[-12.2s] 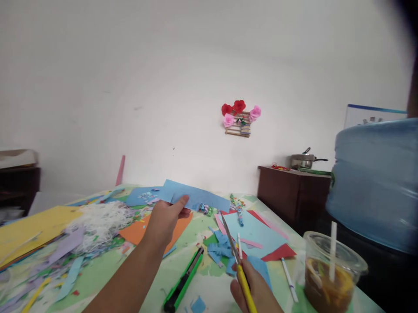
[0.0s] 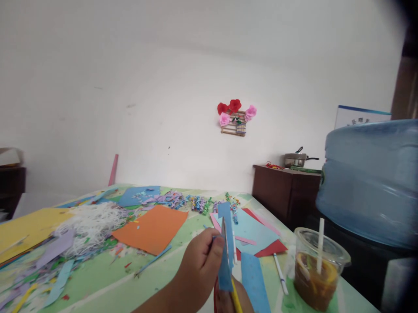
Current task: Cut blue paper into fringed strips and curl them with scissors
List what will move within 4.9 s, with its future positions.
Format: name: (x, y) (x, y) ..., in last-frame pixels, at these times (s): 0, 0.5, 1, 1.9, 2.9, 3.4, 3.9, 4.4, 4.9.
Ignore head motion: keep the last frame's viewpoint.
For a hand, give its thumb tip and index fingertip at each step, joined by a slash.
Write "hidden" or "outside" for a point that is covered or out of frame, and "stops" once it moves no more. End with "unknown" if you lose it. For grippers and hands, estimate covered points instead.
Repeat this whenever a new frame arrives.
yellow-handled scissors: (231, 276) (228, 267) (236, 261) (240, 274) (241, 276) (246, 262) (241, 270) (241, 273) (242, 275)
blue paper piece: (221, 243) (213, 226) (213, 224) (218, 233) (217, 232) (218, 231) (215, 232) (218, 238) (219, 239)
narrow blue paper strip: (226, 248) (220, 246) (222, 265) stops
left hand: (220, 235)/(222, 251) (212, 219)/(213, 233) (214, 224)/(213, 238) (222, 236)/(221, 252) (222, 239)/(216, 257) (216, 236)/(221, 241) (217, 238)/(218, 253) (220, 242)/(216, 257) (220, 244)/(218, 260)
right hand: (213, 279)/(212, 290) (224, 268)/(217, 285) (227, 267)/(227, 268) (233, 295)/(236, 251) (234, 291)/(235, 265) (237, 278)/(236, 254) (234, 286)/(234, 254) (235, 297)/(235, 253) (237, 288)/(238, 262)

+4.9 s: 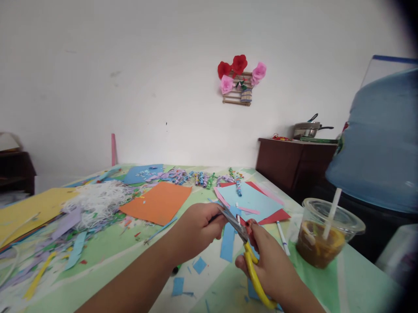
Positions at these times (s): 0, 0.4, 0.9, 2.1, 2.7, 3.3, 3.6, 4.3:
yellow-handled scissors: (247, 243) (249, 243) (247, 239) (248, 246) (250, 247) (250, 248) (252, 251) (252, 242)
blue paper piece: (222, 213) (224, 213) (219, 205) (224, 212) (222, 217) (222, 214) (222, 216) (219, 211)
left hand: (223, 219)/(221, 234) (225, 222)/(225, 233) (222, 210)/(218, 223) (224, 215)/(219, 231) (225, 219)/(220, 237) (218, 224)/(222, 238) (216, 224)/(218, 240) (223, 217)/(217, 233)
right hand: (241, 255)/(243, 233) (242, 253)/(251, 244) (241, 250)/(245, 232) (241, 257)/(241, 236) (240, 257)/(245, 244) (246, 262)/(244, 233) (247, 265)/(247, 239) (246, 259)/(245, 231)

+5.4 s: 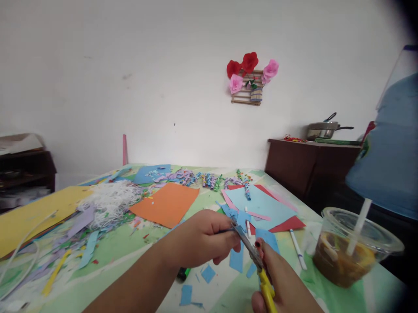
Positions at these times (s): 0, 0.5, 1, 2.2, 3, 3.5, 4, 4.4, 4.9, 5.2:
yellow-handled scissors: hidden (261, 270) (263, 271) (260, 271) (256, 269) (258, 261) (256, 269) (257, 272) (261, 274) (258, 266)
blue paper piece: (235, 226) (237, 229) (235, 233) (238, 233) (234, 229) (235, 226) (237, 232) (237, 234) (237, 234) (238, 230)
left hand: (234, 240)/(236, 255) (239, 235)/(226, 257) (237, 242)/(238, 258) (237, 241)/(232, 262) (235, 243)/(234, 257) (239, 233)/(231, 250) (234, 240)/(228, 264) (236, 244)/(233, 260) (246, 241)/(242, 258) (239, 238)/(237, 251)

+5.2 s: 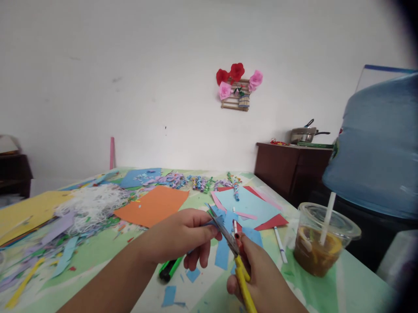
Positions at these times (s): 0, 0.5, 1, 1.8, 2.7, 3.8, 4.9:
yellow-handled scissors: (238, 257) (237, 262) (235, 271) (230, 267) (227, 270) (226, 279) (228, 268)
left hand: (218, 229)/(215, 241) (218, 228)/(207, 247) (213, 234)/(206, 254) (207, 236)/(207, 251) (208, 227)/(196, 243) (210, 235)/(200, 252) (211, 234)/(199, 249)
right hand: (231, 276)/(229, 253) (230, 291)/(224, 238) (229, 302)/(217, 249) (216, 287)/(217, 249) (219, 284)/(217, 243) (215, 264)/(212, 257) (220, 291)/(217, 254)

